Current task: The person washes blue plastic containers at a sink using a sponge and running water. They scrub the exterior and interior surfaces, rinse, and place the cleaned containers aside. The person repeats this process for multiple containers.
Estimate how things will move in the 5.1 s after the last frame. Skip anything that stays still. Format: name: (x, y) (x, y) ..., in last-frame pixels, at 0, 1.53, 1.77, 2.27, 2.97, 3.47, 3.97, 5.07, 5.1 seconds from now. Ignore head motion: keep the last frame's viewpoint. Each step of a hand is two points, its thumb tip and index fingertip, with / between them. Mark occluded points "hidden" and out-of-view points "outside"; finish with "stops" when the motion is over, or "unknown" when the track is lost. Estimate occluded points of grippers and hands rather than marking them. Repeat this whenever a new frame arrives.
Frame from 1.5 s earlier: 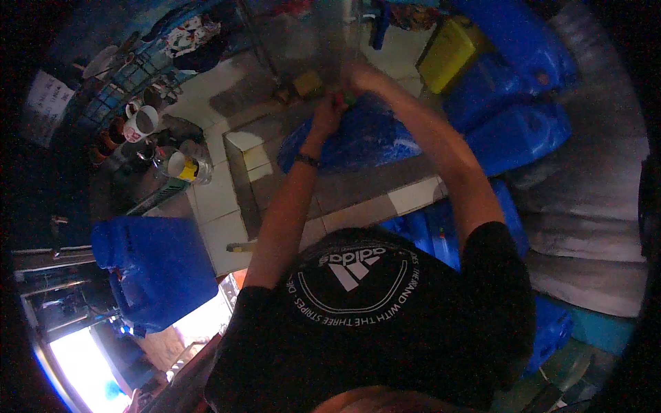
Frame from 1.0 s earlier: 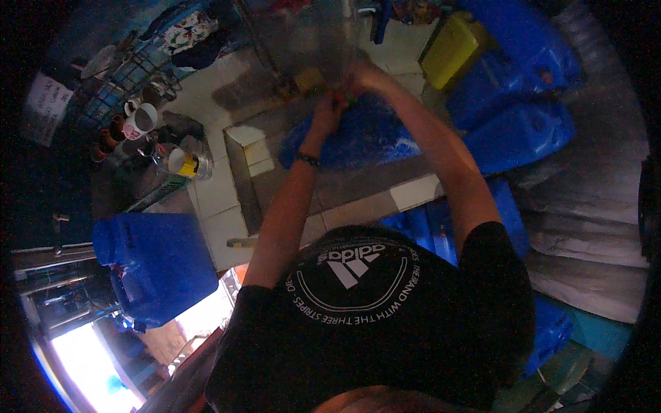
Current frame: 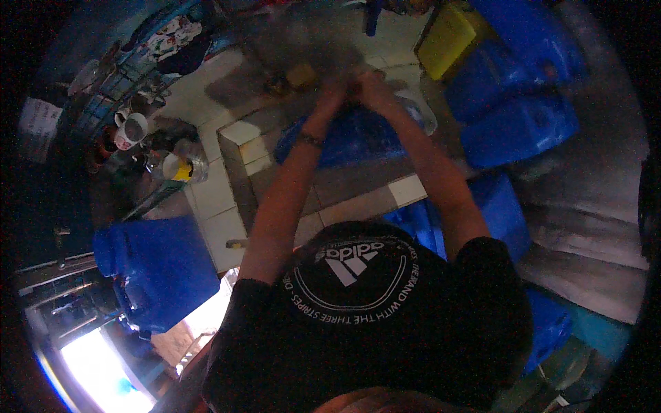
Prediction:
blue plastic water container: (346, 138) (346, 138) (346, 138) (346, 138) (337, 144) (342, 142) (308, 138) (298, 144) (298, 143)
water hose with red nozzle: (351, 88) hidden hidden hidden (329, 103) (335, 105) (372, 138) (338, 103) (339, 103)
left hand: (353, 80)/(351, 73) (343, 82)/(337, 75) (339, 84)/(334, 76) (337, 93)/(333, 83) (274, 132)/(275, 132) (275, 149)/(279, 149) (264, 138)/(237, 129) (283, 130)/(282, 119) (283, 130)/(283, 119)
right hand: (348, 94)/(351, 81) (336, 85)/(338, 80) (320, 75)/(323, 73) (303, 79)/(306, 77) (327, 109)/(326, 96) (333, 104)/(335, 84) (371, 136)/(369, 133) (324, 104)/(329, 103) (322, 103)/(327, 103)

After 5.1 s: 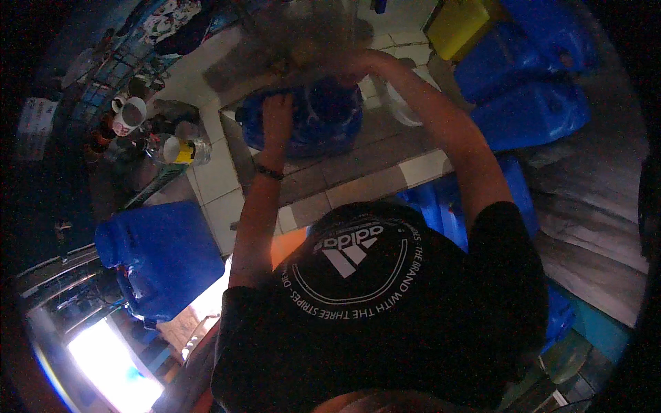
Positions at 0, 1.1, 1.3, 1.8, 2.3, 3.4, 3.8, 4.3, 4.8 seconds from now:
blue plastic water container: (305, 119) (329, 103) (332, 100) (324, 107) (307, 107) (327, 110) (327, 110) (314, 123) (313, 121)
round blue screw lid: (251, 112) (293, 80) (299, 75) (271, 102) (240, 133) (282, 99) (282, 99) (269, 135) (268, 131)
water hose with red nozzle: (346, 78) (344, 79) (351, 79) (340, 67) (361, 91) (351, 69) (381, 78) (348, 80) (352, 85)
left hand: (289, 106)/(289, 95) (337, 78)/(345, 74) (355, 85)/(359, 78) (326, 99)/(319, 85) (276, 102)/(266, 92) (346, 86)/(344, 67) (364, 74)/(365, 64) (330, 91)/(322, 93) (334, 86)/(323, 96)
right hand: (329, 79)/(335, 79) (338, 81)/(334, 84) (342, 79)/(342, 84) (333, 69)/(331, 70) (356, 91)/(355, 87) (344, 73)/(341, 67) (381, 87)/(386, 82) (346, 82)/(347, 79) (352, 90)/(353, 88)

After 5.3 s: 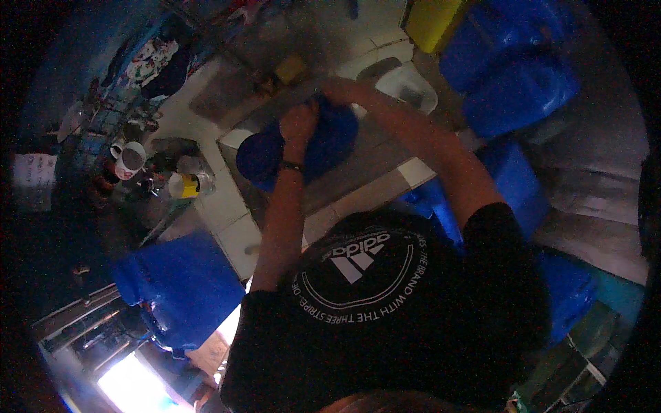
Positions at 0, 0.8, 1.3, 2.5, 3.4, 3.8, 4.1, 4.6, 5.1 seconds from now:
water hose with red nozzle: (328, 95) (330, 94) (330, 95) (334, 93) (333, 87) (335, 82) (359, 81) (331, 98) (333, 88)
left hand: (316, 104)/(306, 117) (314, 103)/(306, 116) (314, 103)/(305, 115) (316, 103)/(306, 116) (315, 102)/(306, 115) (342, 80)/(340, 72) (357, 62)/(352, 58) (308, 97)/(302, 97) (305, 96)/(299, 93)
right hand: (325, 99)/(323, 95) (328, 102)/(331, 93) (329, 104)/(325, 92) (333, 74)/(329, 82) (329, 84)/(324, 83) (334, 77)/(333, 65) (358, 85)/(355, 76) (330, 98)/(330, 92) (323, 89)/(320, 85)

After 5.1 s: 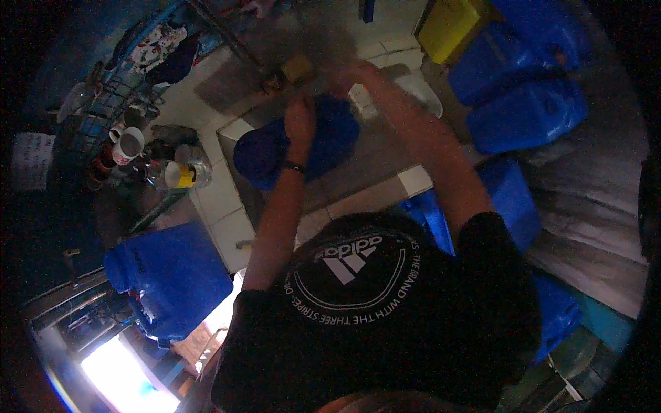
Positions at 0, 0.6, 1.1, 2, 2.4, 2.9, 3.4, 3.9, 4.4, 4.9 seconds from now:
blue plastic water container: (299, 140) (299, 144) (299, 144) (295, 149) (276, 158) (275, 157) (275, 159) (274, 155) (273, 157) (271, 150)
round blue screw lid: (257, 155) (254, 154) (254, 154) (250, 157) (233, 167) (231, 167) (232, 167) (231, 166) (232, 165) (227, 149)
water hose with red nozzle: (339, 90) (363, 90) (326, 91) (338, 103) (324, 119) (322, 112) (328, 116) (321, 117) (318, 120) (323, 91)
left hand: (310, 96)/(304, 92) (346, 75)/(349, 69) (311, 86)/(307, 79) (302, 123)/(296, 116) (285, 137)/(282, 130) (287, 133)/(282, 126) (287, 133)/(282, 127) (288, 135)/(282, 129) (286, 136)/(281, 129) (271, 119)/(276, 122)
right hand: (329, 90)/(326, 86) (353, 72)/(348, 71) (326, 70)/(316, 74) (332, 112)/(330, 99) (319, 131)/(317, 118) (311, 120)/(326, 115) (317, 118)/(325, 115) (311, 117)/(320, 112) (313, 127)/(313, 114) (323, 80)/(314, 89)

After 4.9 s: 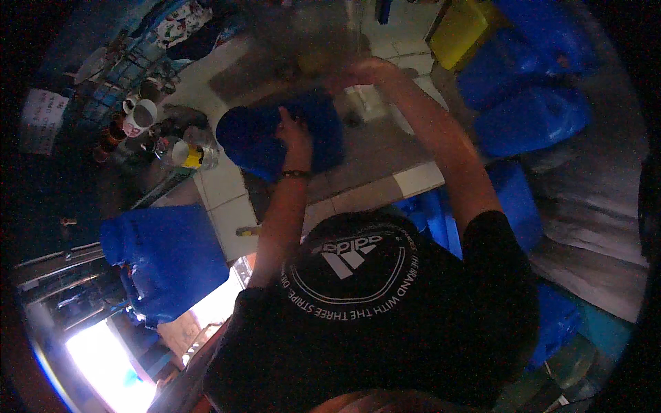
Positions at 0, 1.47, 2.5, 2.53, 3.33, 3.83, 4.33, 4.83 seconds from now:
blue plastic water container: (282, 134) (343, 133) (329, 131) stops
round blue screw lid: (239, 128) hidden (350, 87) (350, 88) (356, 88) stops
left hand: (284, 104)/(288, 109) (384, 51)/(382, 40) (324, 126)/(321, 112) (324, 126)/(322, 112) (321, 110)/(323, 103) (323, 114)/(324, 101) stops
right hand: (337, 72)/(328, 81) (371, 44)/(370, 41) (333, 97)/(353, 71) (332, 98)/(352, 70) (335, 90)/(335, 74) (341, 103)/(335, 90) (339, 105)/(331, 92) (361, 94)/(333, 87)

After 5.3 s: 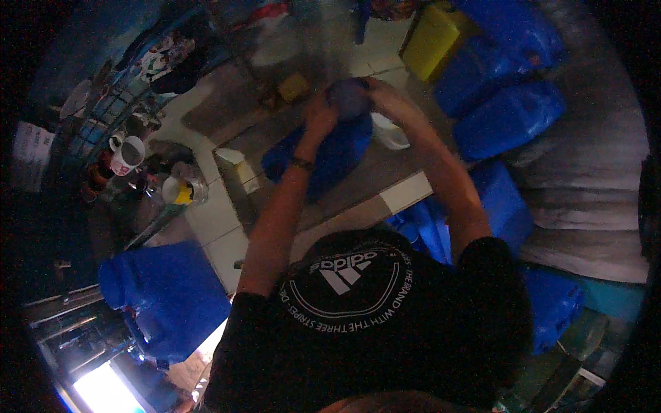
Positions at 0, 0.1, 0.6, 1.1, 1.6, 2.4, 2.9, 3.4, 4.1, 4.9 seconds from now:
round blue screw lid: (349, 97) (357, 99) (349, 107) (345, 108) (331, 100) (353, 88) hidden hidden hidden hidden
translucent white inner lid: hidden hidden hidden hidden hidden (346, 90) (344, 81) (313, 80) (331, 89) (311, 88)
left hand: (333, 101)/(330, 82) (343, 100)/(348, 81) (355, 108)/(340, 99) (340, 104)/(329, 100) (332, 88)/(317, 80) (373, 98)/(358, 76) (349, 67)/(348, 54) (298, 60)/(307, 61) (312, 80)/(335, 70) (310, 90)/(307, 89)
right hand: (357, 90)/(350, 83) (368, 93)/(363, 83) (364, 106)/(364, 94) (362, 103)/(360, 94) (328, 73)/(319, 72) (336, 68)/(344, 61) (361, 101)/(361, 103) (316, 75)/(319, 67) (337, 86)/(333, 80) (319, 81)/(319, 80)

